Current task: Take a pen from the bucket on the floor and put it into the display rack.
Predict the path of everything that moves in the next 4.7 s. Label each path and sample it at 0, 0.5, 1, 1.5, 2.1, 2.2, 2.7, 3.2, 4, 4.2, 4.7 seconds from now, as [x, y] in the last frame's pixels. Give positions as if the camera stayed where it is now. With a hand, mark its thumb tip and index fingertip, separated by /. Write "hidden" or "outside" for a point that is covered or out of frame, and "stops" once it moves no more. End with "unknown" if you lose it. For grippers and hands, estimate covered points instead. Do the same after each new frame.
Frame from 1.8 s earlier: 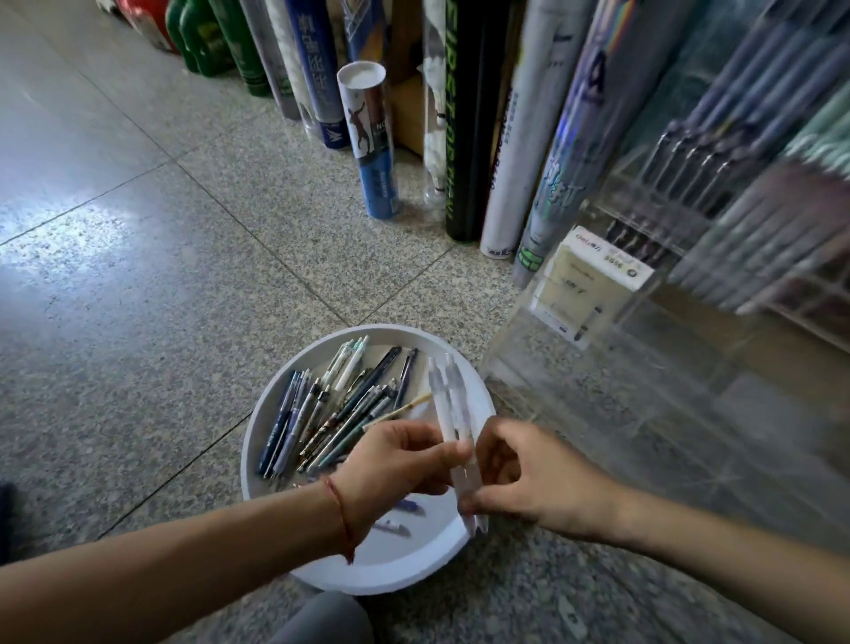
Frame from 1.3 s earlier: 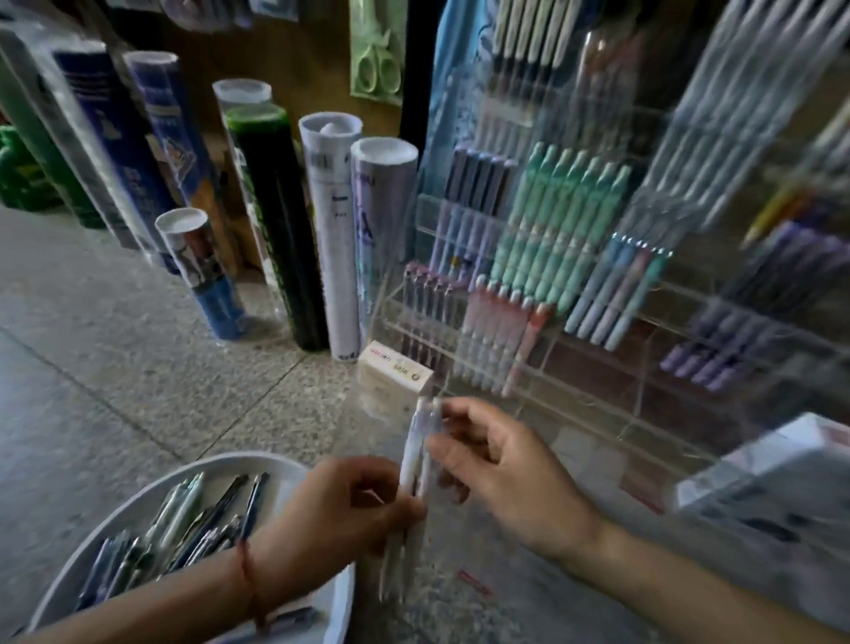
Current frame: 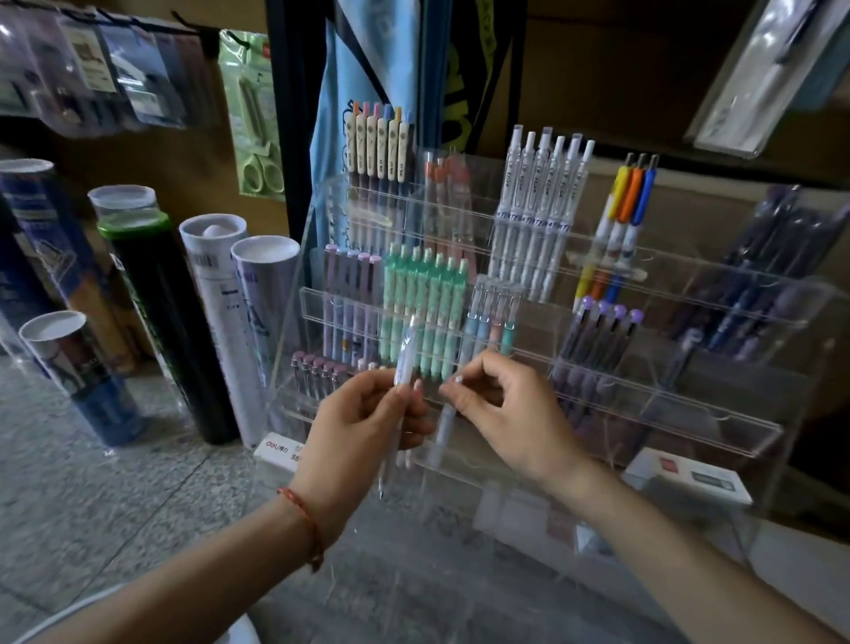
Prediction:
pale blue translucent pen: [398, 392] [435, 413] [535, 317] [461, 422] [468, 442] stops
left hand: [409, 384]/[426, 391] [451, 420]/[451, 410] [448, 439]/[445, 368] [434, 446]/[447, 376] outside/[167, 631] outside outside outside outside outside outside
right hand: [436, 386]/[453, 395] [452, 366]/[443, 327] [538, 281]/[536, 265] [448, 403]/[455, 399] [243, 606]/[222, 556] outside outside outside outside outside outside

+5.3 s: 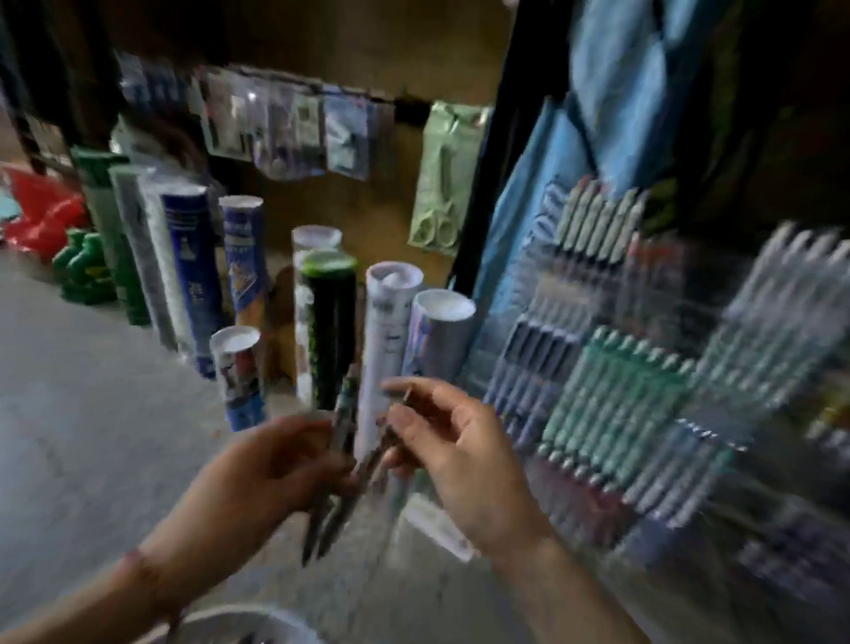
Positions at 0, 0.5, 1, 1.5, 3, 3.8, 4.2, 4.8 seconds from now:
clear grey pen with black cap: [364, 471] [782, 203] [724, 241] hidden hidden hidden hidden hidden
clear grey pen with black cap: [332, 462] [645, 168] [701, 165] [709, 186] hidden hidden hidden hidden
black capped pen: hidden hidden hidden hidden [230, 641] outside outside [835, 583]
left hand: [344, 459]/[363, 430] [640, 175]/[640, 74] [706, 155]/[733, 32] [694, 185]/[720, 178] [220, 643]/outside outside outside/[312, 643] outside
right hand: [384, 403]/[375, 390] outside [746, 180]/[751, 164] [776, 139]/[763, 136] outside outside outside/[292, 640] outside

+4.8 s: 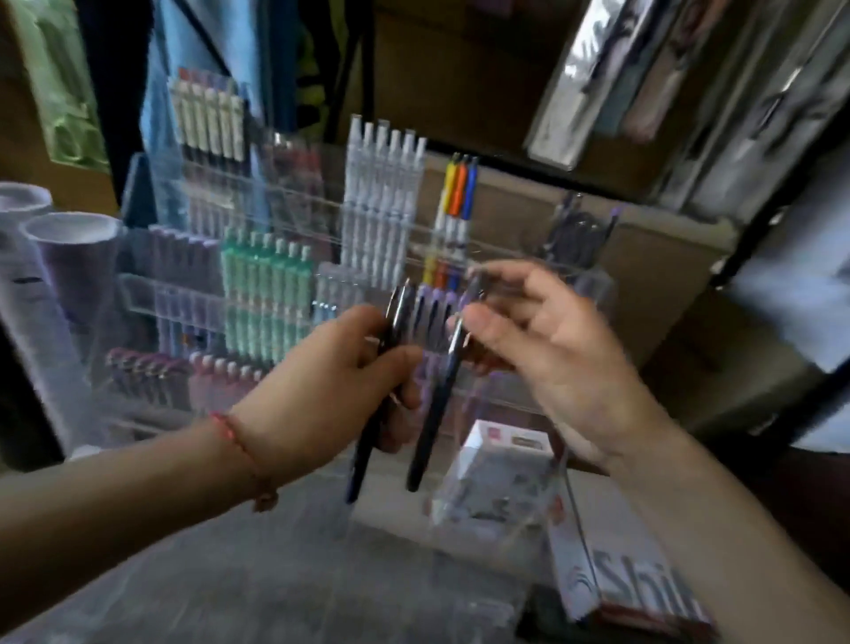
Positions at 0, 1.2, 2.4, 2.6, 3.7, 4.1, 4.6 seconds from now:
black capped pen: [445, 381] hidden [510, 346] stops
black capped pen: [379, 392] [495, 389] [528, 336] [522, 342] hidden hidden hidden
left hand: [417, 339]/[416, 351] [518, 354]/[532, 358] [494, 378]/[500, 289] [493, 377]/[501, 289] outside outside outside
right hand: [469, 313]/[467, 274] [538, 301]/[522, 272] [528, 318]/[537, 301] [519, 342]/[526, 324] outside outside outside

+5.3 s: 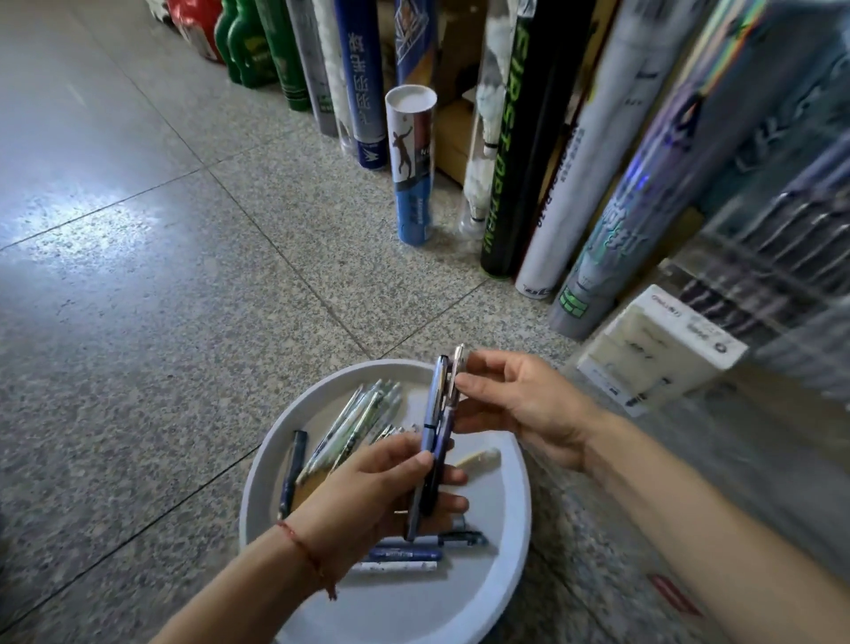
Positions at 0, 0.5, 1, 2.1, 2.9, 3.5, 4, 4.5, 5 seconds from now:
dark blue pen with clear cap: [444, 432] [622, 478] outside hidden hidden hidden hidden hidden hidden
blue pen with silver clip: [426, 446] [633, 476] outside hidden hidden hidden hidden hidden hidden
left hand: [429, 455]/[455, 453] [641, 488]/[665, 493] outside unknown
right hand: [449, 381]/[430, 372] [670, 393]/[665, 338] outside unknown

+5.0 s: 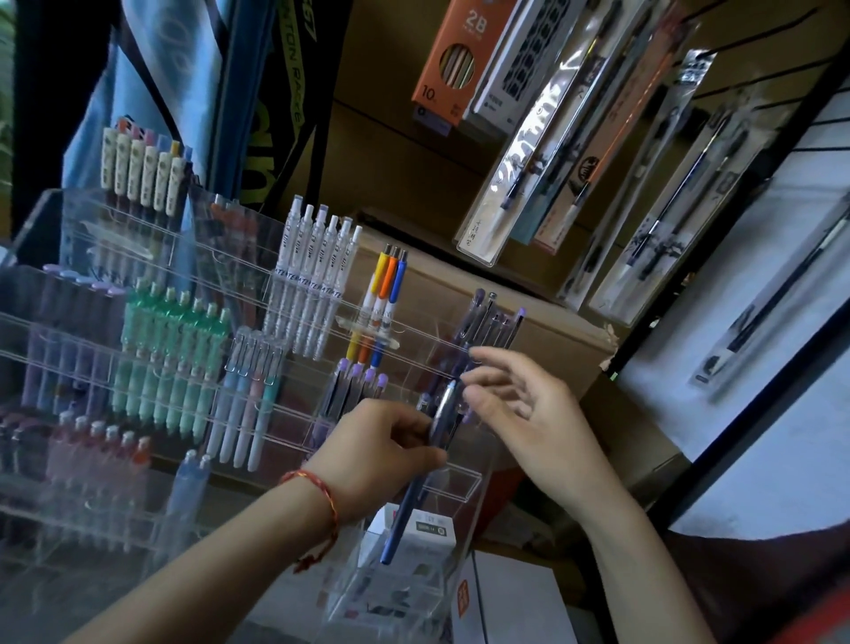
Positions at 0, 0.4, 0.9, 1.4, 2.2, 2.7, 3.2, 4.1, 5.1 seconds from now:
blue pen with silver clip: [422, 470] [525, 369] [473, 413] [460, 428] hidden hidden hidden hidden hidden
grey-blue pen with black cap: hidden hidden hidden hidden outside outside outside outside [585, 357]
blue patterned gel pen: hidden hidden hidden hidden outside outside outside hidden [436, 416]
left hand: [451, 451]/[450, 454] [469, 423]/[455, 403] [441, 450]/[454, 366] [426, 445]/[444, 363] unknown
right hand: [457, 392]/[458, 349] [565, 344]/[561, 314] [479, 396]/[478, 376] [455, 439]/[453, 399] outside outside outside outside [683, 334]/[668, 314]

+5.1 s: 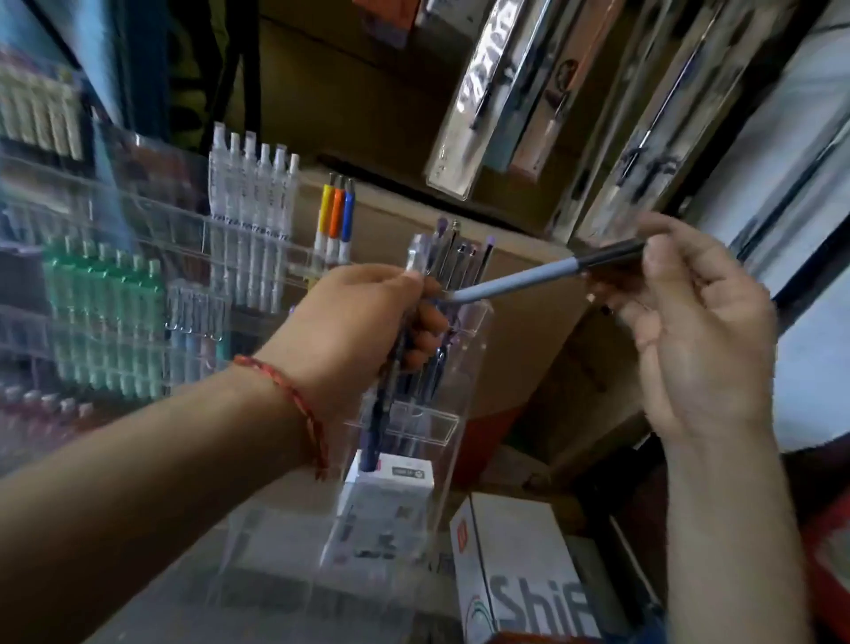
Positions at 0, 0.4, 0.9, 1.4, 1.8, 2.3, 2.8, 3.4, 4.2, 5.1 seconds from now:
grey-blue pen with black cap: [545, 274] [463, 345] [464, 350] [457, 352] [449, 359] [448, 359] [435, 379] stops
blue patterned gel pen: [392, 356] [380, 368] [379, 411] [384, 400] [384, 400] [380, 400] [377, 403] [439, 391] [518, 174] [421, 256]
left hand: [419, 274]/[452, 302] [402, 306]/[412, 321] [403, 359]/[415, 362] [402, 355]/[416, 353] [400, 352]/[413, 352] [399, 358]/[408, 354] [399, 356]/[407, 354] [418, 438]/[435, 457] [377, 263]/[403, 233] [376, 263]/[401, 184]
right hand: [656, 236]/[641, 217] [465, 326]/[451, 309] [477, 317]/[463, 306] [468, 326]/[451, 315] [453, 337]/[458, 333] [450, 332]/[460, 333] [445, 351]/[445, 335] [459, 310]/[445, 307] [550, 153]/[596, 91] [421, 276]/[401, 212]

